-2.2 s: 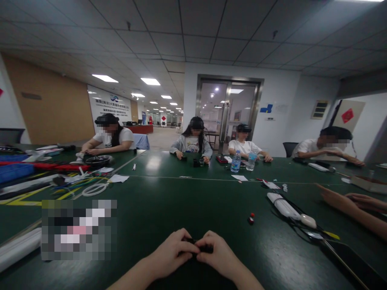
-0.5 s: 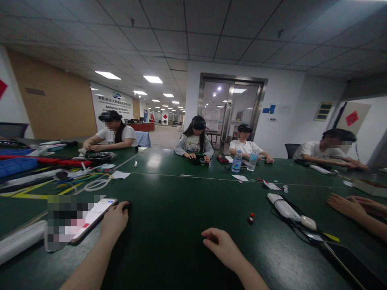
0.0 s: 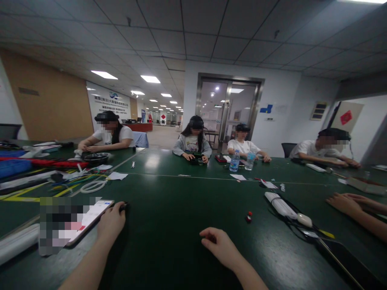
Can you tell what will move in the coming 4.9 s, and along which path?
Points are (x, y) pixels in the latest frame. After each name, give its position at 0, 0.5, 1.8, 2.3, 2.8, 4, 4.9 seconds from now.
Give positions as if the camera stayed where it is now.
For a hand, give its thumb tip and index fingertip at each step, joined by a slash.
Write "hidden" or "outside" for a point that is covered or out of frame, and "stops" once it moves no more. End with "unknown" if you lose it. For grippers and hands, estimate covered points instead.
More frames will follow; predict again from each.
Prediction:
small black device: (123, 207) (122, 208) hidden (127, 208) hidden (190, 246) (187, 245)
right hand: (203, 241)/(200, 236) (203, 241)/(200, 236) (203, 241)/(199, 236) (203, 241)/(199, 236) (203, 241)/(199, 236) (204, 235)/(201, 228) (204, 229)/(201, 222)

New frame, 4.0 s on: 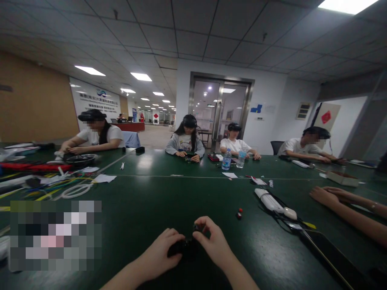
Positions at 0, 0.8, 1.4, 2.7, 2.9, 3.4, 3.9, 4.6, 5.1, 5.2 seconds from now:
small black device: (181, 246) (178, 246) (178, 245) (177, 246) (176, 247) (179, 243) (123, 213) (119, 211) stops
small dark cap piece: (199, 228) (197, 226) (196, 225) (189, 247) (188, 247) hidden hidden hidden hidden hidden
left hand: (179, 258)/(188, 243) (173, 256)/(185, 238) (174, 256)/(185, 240) (176, 256)/(184, 243) (176, 256)/(184, 244) (174, 254)/(186, 249) (123, 215)/(126, 208) (117, 215)/(119, 209) stops
right hand: (195, 235)/(192, 228) (195, 229)/(193, 221) (194, 230)/(193, 223) (185, 257)/(181, 248) (184, 258)/(181, 249) (190, 255)/(186, 241) (195, 239)/(192, 235) stops

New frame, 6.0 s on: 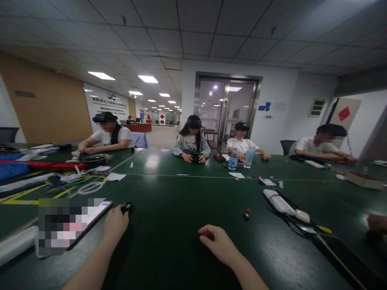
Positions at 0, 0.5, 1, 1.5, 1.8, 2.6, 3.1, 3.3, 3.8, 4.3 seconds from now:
small black device: (126, 208) (135, 210) (186, 243) (188, 243) (186, 243) stops
small dark cap piece: hidden hidden hidden (212, 219) (208, 220) (203, 227) (198, 234) (195, 237) (208, 225) (193, 242)
left hand: (126, 210)/(122, 206) (139, 213)/(133, 209) (187, 253)/(195, 240) (185, 254)/(194, 237) (183, 252)/(193, 237) (183, 254)/(192, 239) (183, 254)/(191, 241) (183, 253)/(192, 240) (183, 252)/(194, 236) (184, 252)/(195, 238)
right hand: (202, 238)/(198, 234) (200, 238)/(196, 231) (198, 247)/(194, 241) (208, 221)/(207, 213) (206, 223)/(203, 215) (200, 231)/(201, 225) (197, 240)/(197, 233) (197, 241)/(197, 236) (206, 226)/(207, 223) (193, 250)/(191, 244)

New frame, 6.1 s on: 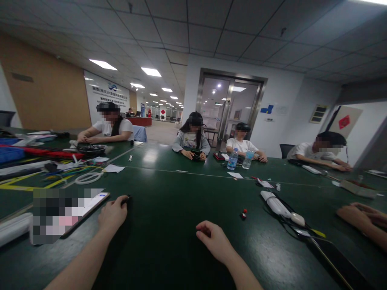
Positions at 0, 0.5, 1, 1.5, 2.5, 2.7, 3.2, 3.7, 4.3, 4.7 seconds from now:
small black device: hidden (126, 199) (128, 200) (129, 201) (126, 199) (125, 200) (123, 200) (119, 202) (183, 240) (184, 238)
right hand: (198, 234)/(196, 230) (199, 233)/(196, 230) (198, 234)/(195, 230) (199, 234)/(196, 230) (199, 233)/(196, 230) (199, 233)/(196, 230) (199, 234)/(196, 230) (199, 233)/(195, 229) (193, 242)/(192, 237) (206, 218)/(207, 217)

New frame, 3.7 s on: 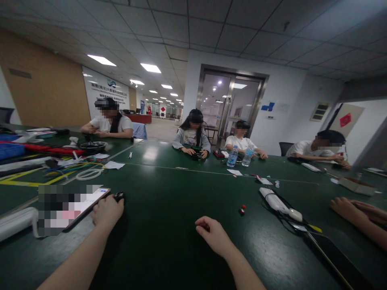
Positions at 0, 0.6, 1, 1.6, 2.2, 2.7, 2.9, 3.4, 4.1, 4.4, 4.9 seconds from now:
small black device: (119, 197) (182, 234) (183, 233) (183, 234) (184, 235) (181, 233) (181, 232) (180, 234) (143, 201) (116, 197) (118, 197)
small dark cap piece: hidden hidden (208, 212) (208, 212) (205, 214) (192, 229) (192, 232) (190, 235) hidden hidden hidden
left hand: (129, 199)/(124, 197) (183, 244)/(191, 232) (182, 244)/(190, 227) (181, 243)/(190, 229) (182, 244)/(190, 231) (182, 242)/(190, 231) (182, 242)/(189, 229) (181, 242)/(188, 231) (141, 203)/(145, 197) (118, 196)/(116, 193) (119, 197)/(119, 193)
right hand: (198, 228)/(195, 224) (192, 236)/(191, 231) (205, 214)/(206, 213) (205, 214)/(204, 213) (202, 216)/(202, 214) (193, 235)/(191, 230) (191, 241)/(189, 234) (190, 243)/(186, 236) (197, 231)/(194, 226) stops

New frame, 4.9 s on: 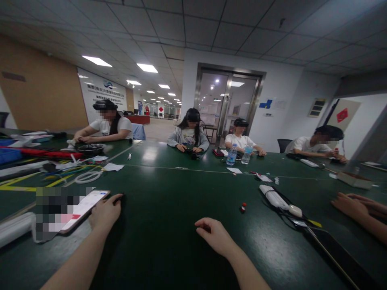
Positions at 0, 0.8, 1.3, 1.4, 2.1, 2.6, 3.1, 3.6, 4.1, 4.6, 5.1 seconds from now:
small black device: (119, 199) (120, 199) (120, 198) (120, 198) (120, 199) (120, 199) (147, 214) (184, 235) stops
right hand: (198, 230)/(195, 226) (199, 231)/(194, 226) (198, 231)/(194, 226) (198, 231)/(194, 226) (198, 231)/(194, 227) (198, 231)/(194, 227) (198, 231)/(194, 226) (192, 251)/(189, 238) (204, 214)/(205, 209) (205, 213)/(204, 209) (205, 213)/(206, 207)

